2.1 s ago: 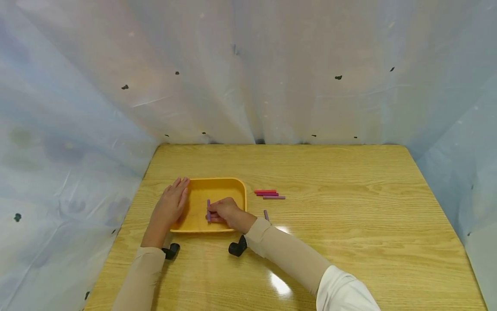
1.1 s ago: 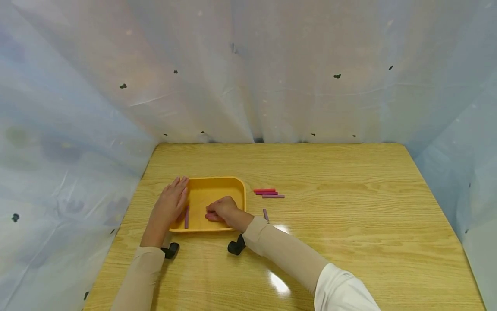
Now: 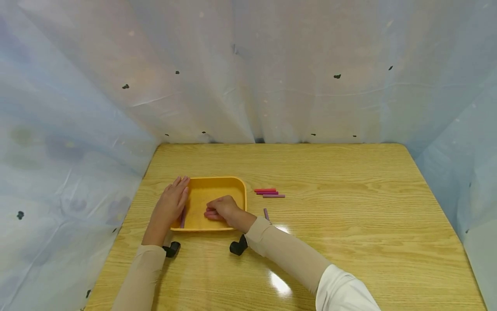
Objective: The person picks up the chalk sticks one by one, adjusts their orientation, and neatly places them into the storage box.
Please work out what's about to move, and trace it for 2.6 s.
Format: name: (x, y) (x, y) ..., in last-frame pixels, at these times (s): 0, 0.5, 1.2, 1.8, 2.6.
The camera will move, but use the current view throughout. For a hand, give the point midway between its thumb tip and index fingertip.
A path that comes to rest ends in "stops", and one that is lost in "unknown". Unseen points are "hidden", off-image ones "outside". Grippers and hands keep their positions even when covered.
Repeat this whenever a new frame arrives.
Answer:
left hand: (185, 186) (184, 185) (182, 184) (170, 182) (169, 185)

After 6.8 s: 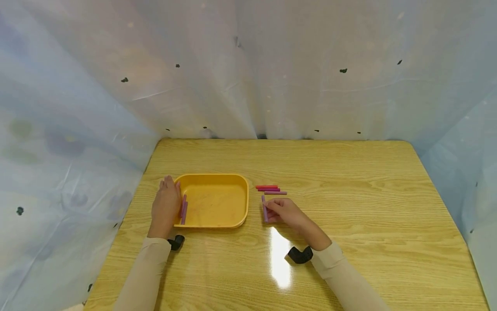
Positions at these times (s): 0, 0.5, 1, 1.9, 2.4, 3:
purple chalk stick: (265, 208) (265, 202) (259, 199) (239, 202) (233, 204) (228, 205)
right hand: (261, 207) (262, 200) (255, 198) (235, 201) (229, 204) (224, 205)

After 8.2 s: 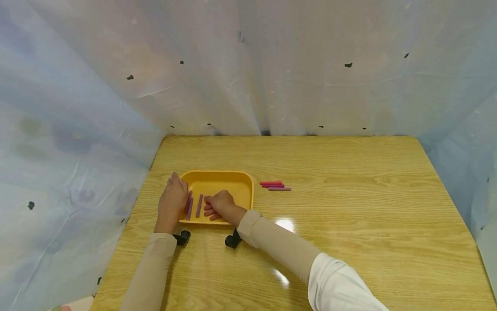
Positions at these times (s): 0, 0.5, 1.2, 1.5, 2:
right hand: (201, 202) (201, 202) (199, 200) (200, 195) (204, 188)

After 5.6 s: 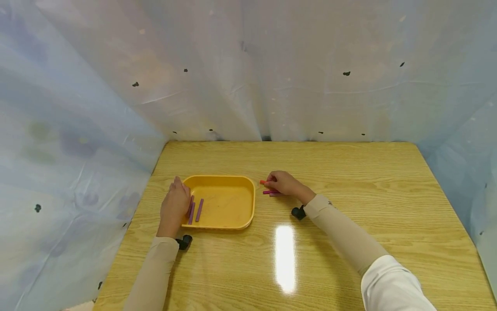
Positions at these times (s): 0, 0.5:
right hand: (264, 185) (263, 174)

